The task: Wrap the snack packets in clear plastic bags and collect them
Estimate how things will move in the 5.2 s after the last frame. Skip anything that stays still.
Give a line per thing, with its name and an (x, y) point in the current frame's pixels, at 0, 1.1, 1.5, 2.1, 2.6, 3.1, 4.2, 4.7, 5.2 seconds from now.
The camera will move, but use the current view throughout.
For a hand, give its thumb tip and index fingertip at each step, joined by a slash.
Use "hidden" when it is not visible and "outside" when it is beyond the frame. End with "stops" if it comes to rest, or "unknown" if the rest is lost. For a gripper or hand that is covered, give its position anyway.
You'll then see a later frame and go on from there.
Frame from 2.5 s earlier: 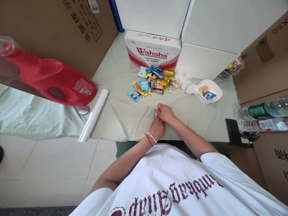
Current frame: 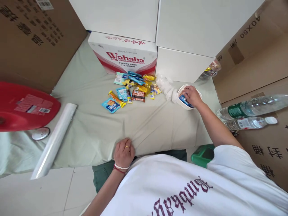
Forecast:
clear plastic bag: hidden (150, 136) (153, 137) (152, 138) (149, 137) (147, 131) (148, 128) (151, 129) (151, 131)
left hand: (130, 144)/(133, 141) (149, 133)/(147, 135) (147, 140)/(145, 138) (149, 137)/(146, 138) (134, 135)/(141, 139) (126, 135)/(137, 135) (134, 132)/(136, 124) (135, 117)/(135, 119) (136, 123)/(137, 126)
right hand: (184, 93)/(181, 92) (157, 132)/(157, 130) (154, 131)/(155, 129) (157, 130)/(156, 127) (163, 126)/(164, 125) (169, 120)/(171, 119) (159, 140)/(159, 144) (172, 142)/(170, 147) (163, 132)/(157, 135)

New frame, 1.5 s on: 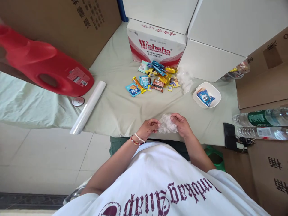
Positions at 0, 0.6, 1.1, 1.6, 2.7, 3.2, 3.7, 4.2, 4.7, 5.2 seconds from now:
clear plastic bag: (167, 124) (166, 125) (164, 123) (163, 117) (164, 115) (165, 119) (165, 119) (164, 118) (167, 115) (167, 113)
left hand: (162, 124)/(159, 124) (165, 123)/(160, 124) (152, 117)/(156, 123) (146, 115)/(154, 119) (151, 116)/(154, 109) (152, 104)/(151, 107) (152, 110)/(152, 113) (158, 117)/(165, 114) (153, 118)/(155, 110) (153, 119)/(155, 110)
right hand: (170, 118)/(170, 118) (172, 118)/(171, 117) (178, 116)/(178, 116) (185, 112)/(186, 112) (171, 128)/(170, 132) (183, 134)/(180, 138) (176, 123)/(170, 124) (162, 115)/(162, 105) (182, 103)/(179, 100) (192, 81)/(189, 80)

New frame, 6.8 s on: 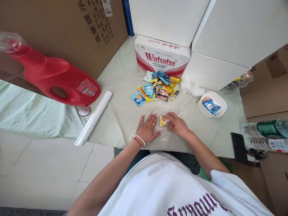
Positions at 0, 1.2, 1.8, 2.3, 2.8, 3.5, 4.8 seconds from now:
pale yellow snack packet: (165, 121) (169, 121) stops
red-brown snack packet: (162, 94) (162, 94) (162, 94) (164, 95) (170, 119) (173, 117) (168, 120)
right hand: (169, 125)/(164, 117) (171, 116)/(171, 119) (169, 113)/(168, 110) (169, 94)/(168, 94) (173, 113)/(171, 113) (173, 123)/(171, 112) (167, 125)/(165, 115)

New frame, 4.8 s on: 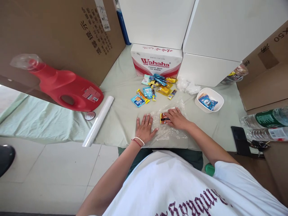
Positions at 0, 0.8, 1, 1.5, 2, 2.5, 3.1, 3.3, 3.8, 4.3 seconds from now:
clear plastic bag: (168, 123) (167, 119) (167, 117) (167, 115) (166, 116) (166, 117) (167, 117) (168, 115) (168, 116) hidden
pale yellow snack packet: (162, 119) (162, 119) (162, 119) (162, 119) (162, 116) (161, 114) (161, 112) (161, 112) (159, 115) hidden
left hand: (157, 128)/(153, 117) (146, 131)/(156, 125) (154, 131)/(156, 124) (144, 115)/(140, 114) (166, 125)/(171, 118) (154, 125)/(160, 121) (160, 117)/(159, 116) (166, 116)/(169, 118) (167, 125)/(171, 119) (167, 129)/(170, 122)
right hand: (166, 123)/(163, 114) (181, 134)/(177, 133) (181, 127)/(177, 128) (177, 106)/(175, 103) (167, 106)/(165, 107) (168, 122)/(161, 121) (168, 123)/(160, 124) (171, 126)/(163, 125) (175, 112)/(175, 113) (154, 120)/(157, 112)

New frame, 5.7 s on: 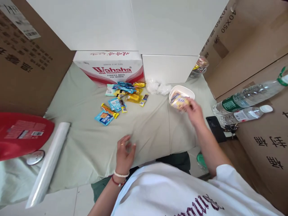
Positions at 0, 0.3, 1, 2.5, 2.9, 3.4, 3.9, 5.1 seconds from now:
clear plastic bag: (180, 101) (182, 93) (184, 94) stops
pale yellow snack packet: (180, 101) (182, 93) (185, 94) stops
clear plastic bag: hidden hidden (158, 89) (144, 142) (142, 141) (140, 137) (135, 142) (146, 136)
left hand: (134, 144)/(130, 137) (120, 154)/(119, 150) (122, 156)/(123, 152) (138, 143)/(136, 143) (131, 144)/(130, 145) (128, 150)/(128, 150) (135, 146)/(125, 142) (134, 139)/(129, 128)
right hand: (183, 104)/(182, 99) (186, 90)/(186, 91) (162, 86)/(159, 86) (158, 130)/(159, 128) (154, 128)/(156, 128) (152, 128)/(154, 131) (136, 145)/(139, 144) (165, 128)/(167, 128)

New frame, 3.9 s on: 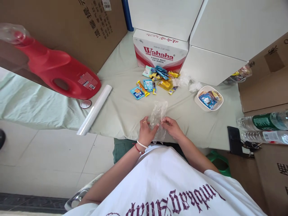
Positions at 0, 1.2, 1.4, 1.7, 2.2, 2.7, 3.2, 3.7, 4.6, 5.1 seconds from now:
clear plastic bag: (158, 120) (167, 121) (168, 121) (165, 123) (166, 118) (166, 119) (164, 120) (163, 119) (162, 110) (160, 111)
golden yellow snack packet: (165, 85) (165, 85) (165, 85) (165, 85) (165, 85) (167, 85) (160, 115) stops
left hand: (157, 124)/(149, 118) (156, 118)/(154, 108) (156, 119)/(154, 108) (156, 119)/(154, 109) (155, 119)/(150, 107) (154, 118)/(151, 107) (151, 118)/(150, 108) (148, 116)/(148, 106) (145, 112)/(145, 115) (155, 127)/(161, 121)
right hand: (161, 122)/(162, 124) (186, 119)/(186, 121) (189, 111)/(187, 112) (167, 112)/(165, 107) (171, 95)/(170, 92) (168, 88)/(168, 84) (165, 120)/(161, 113) (171, 123)/(167, 118) (178, 107)/(176, 105) (162, 104)/(160, 101)

